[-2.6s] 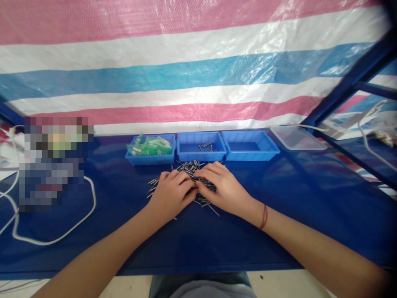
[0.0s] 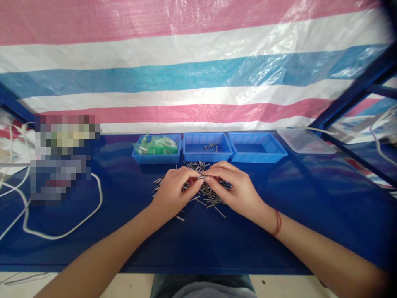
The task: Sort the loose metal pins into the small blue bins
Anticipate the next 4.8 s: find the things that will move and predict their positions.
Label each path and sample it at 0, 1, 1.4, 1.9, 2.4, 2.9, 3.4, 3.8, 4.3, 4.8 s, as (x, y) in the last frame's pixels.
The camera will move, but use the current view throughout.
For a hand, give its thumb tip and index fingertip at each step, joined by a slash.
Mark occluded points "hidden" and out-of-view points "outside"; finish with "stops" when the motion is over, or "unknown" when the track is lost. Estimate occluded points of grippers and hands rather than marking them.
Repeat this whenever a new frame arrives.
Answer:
thin metal pin: hidden hidden hidden (199, 182) (201, 180) (201, 176) (214, 146) hidden hidden hidden
left hand: (200, 181)/(201, 180) (193, 189)/(194, 187) (191, 185)/(192, 187) (195, 181)/(197, 184) (198, 181)/(199, 182) (197, 180)/(200, 178) (204, 194)/(206, 184) (205, 200)/(205, 196) (203, 196)/(202, 199) (204, 200)/(204, 197)
right hand: (209, 180)/(201, 177) (210, 174)/(205, 169) (208, 179)/(202, 176) (202, 188)/(200, 190) (203, 186)/(200, 187) (207, 179)/(205, 178) (217, 151)/(219, 145) (208, 175)/(205, 168) (207, 181)/(201, 181) (217, 221)/(221, 217)

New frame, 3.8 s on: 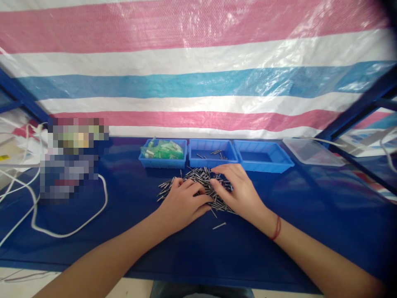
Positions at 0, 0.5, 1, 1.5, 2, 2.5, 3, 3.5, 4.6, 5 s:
thin metal pin: (219, 226) (219, 226) (220, 230) (216, 208) (215, 205) (212, 189) (211, 191) (208, 186) hidden hidden
left hand: (210, 207)/(210, 203) (209, 203)/(207, 205) (209, 207)/(210, 204) (207, 209)/(208, 206) (211, 205)/(210, 204) (209, 192)/(211, 193) (212, 196)/(207, 197) (207, 190)/(204, 189) (199, 175)/(191, 178) (205, 197)/(201, 198)
right hand: (214, 182)/(211, 174) (213, 188)/(207, 187) (222, 229)/(226, 225) (222, 213)/(223, 215) (219, 210)/(222, 213) (216, 196)/(216, 199) (215, 191)/(213, 191) (216, 189)/(210, 189) (214, 192)/(215, 195) (217, 189)/(214, 193)

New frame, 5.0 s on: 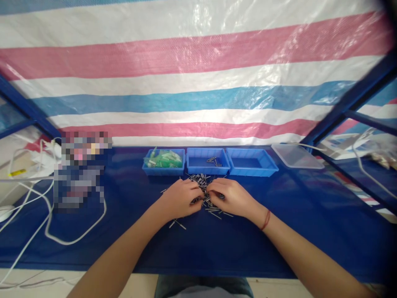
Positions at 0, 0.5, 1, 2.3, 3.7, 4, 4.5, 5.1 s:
thin metal pin: hidden (208, 190) (206, 183) (220, 164) hidden hidden hidden hidden
thin metal pin: hidden hidden hidden hidden (194, 236) (194, 236) (205, 232) (208, 192)
left hand: (202, 201)/(200, 202) (200, 198)/(199, 198) (204, 184)/(205, 187) (208, 200)/(209, 198) (204, 232)/(208, 224) (202, 216)/(206, 222) (194, 192)/(195, 196) (207, 195)/(203, 205)
right hand: (212, 194)/(210, 197) (213, 190)/(208, 192) (209, 184)/(210, 187) (223, 167)/(221, 166) (212, 186)/(209, 191) (211, 189)/(208, 194) (207, 229)/(204, 233) (214, 192)/(209, 193)

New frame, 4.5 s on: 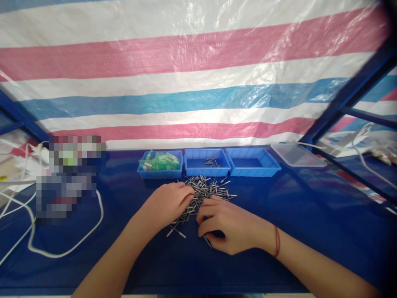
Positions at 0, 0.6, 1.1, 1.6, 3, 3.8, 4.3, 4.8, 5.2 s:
thin metal pin: (207, 241) (208, 194) (209, 192) (210, 188) hidden hidden hidden hidden hidden
thin metal pin: hidden hidden hidden hidden hidden hidden (204, 195) (206, 189) (207, 186)
left hand: (192, 195)/(193, 200) (207, 198)/(203, 209) (215, 202)/(209, 207) (210, 195)/(208, 199) (183, 233)/(185, 223) (206, 214)/(204, 212) (209, 212)/(207, 211) (208, 197)/(209, 199) (207, 192)/(209, 191)
right hand: (208, 237)/(205, 242) (214, 194)/(209, 196) (211, 192)/(211, 194) (214, 189)/(208, 187) (213, 184)/(208, 176) (206, 198)/(203, 201) (207, 197)/(205, 199) (209, 192)/(206, 193) (208, 190)/(204, 192)

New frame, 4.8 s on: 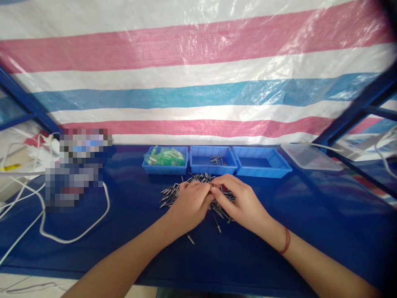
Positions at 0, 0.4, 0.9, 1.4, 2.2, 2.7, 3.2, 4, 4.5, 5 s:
thin metal pin: (212, 186) (213, 183) (212, 181) (212, 181) (228, 160) hidden hidden hidden hidden hidden
thin metal pin: hidden hidden hidden hidden hidden hidden (207, 192) (207, 185) (209, 184) (211, 184)
left hand: (213, 195)/(214, 197) (213, 189)/(214, 188) (211, 185)/(211, 184) (211, 185)/(213, 181) (212, 186)/(214, 178) (194, 192)/(196, 195) (198, 194)/(195, 194) (207, 189)/(214, 178) (207, 186)/(207, 188) (209, 185)/(209, 186)
right hand: (215, 190)/(211, 191) (214, 187)/(209, 189) (213, 186)/(210, 188) (212, 186)/(210, 194) (228, 166)/(230, 170) (221, 179)/(219, 177) (212, 195)/(209, 197) (213, 191)/(207, 189) (215, 188)/(209, 187) (214, 190)/(207, 190)

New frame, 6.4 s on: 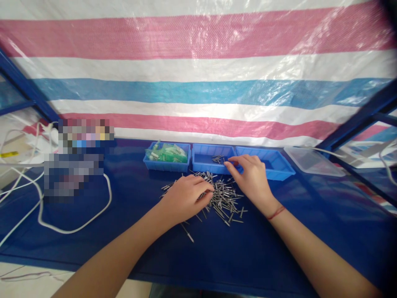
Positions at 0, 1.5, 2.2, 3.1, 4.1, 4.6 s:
left hand: (213, 195)/(214, 195) (197, 183)/(195, 185) (190, 196)/(190, 200) (195, 202)/(196, 203) (194, 203)/(195, 205) (205, 188)/(207, 190)
right hand: (226, 164)/(228, 163) (210, 202)/(204, 204) (207, 208)/(200, 201) (208, 208)/(201, 203) (208, 203)/(204, 199) (211, 193)/(209, 196)

